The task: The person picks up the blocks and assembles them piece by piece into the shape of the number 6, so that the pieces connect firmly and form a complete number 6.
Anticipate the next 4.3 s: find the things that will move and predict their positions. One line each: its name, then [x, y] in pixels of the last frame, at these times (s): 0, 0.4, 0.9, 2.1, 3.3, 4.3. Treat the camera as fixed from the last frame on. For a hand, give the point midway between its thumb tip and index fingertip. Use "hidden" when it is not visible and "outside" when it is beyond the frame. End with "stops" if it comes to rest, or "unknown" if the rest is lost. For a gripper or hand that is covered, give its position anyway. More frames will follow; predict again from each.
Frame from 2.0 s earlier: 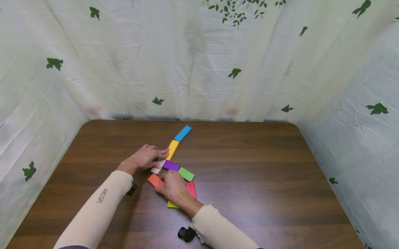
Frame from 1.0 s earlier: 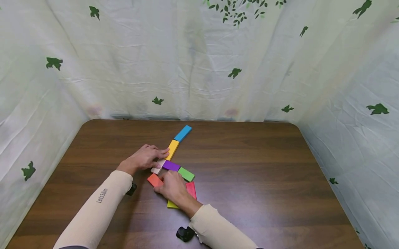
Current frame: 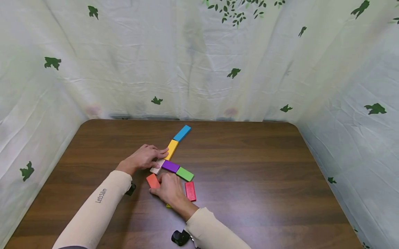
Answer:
lemon yellow block: [176, 203] [176, 203] [176, 203] [174, 198] [169, 191] [167, 192]
right hand: [149, 188] [148, 187] [160, 190] [168, 200] [163, 193] [161, 193]

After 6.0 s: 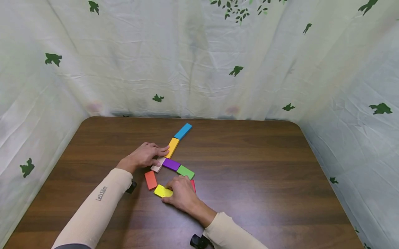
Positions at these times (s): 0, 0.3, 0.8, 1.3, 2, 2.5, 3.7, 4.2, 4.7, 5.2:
red block: [192, 188] [192, 188] [192, 188] [191, 190] [191, 191] [189, 191] [183, 189] stops
right hand: [158, 195] [159, 194] [176, 186] [186, 192] [184, 193] [181, 192] [177, 189] stops

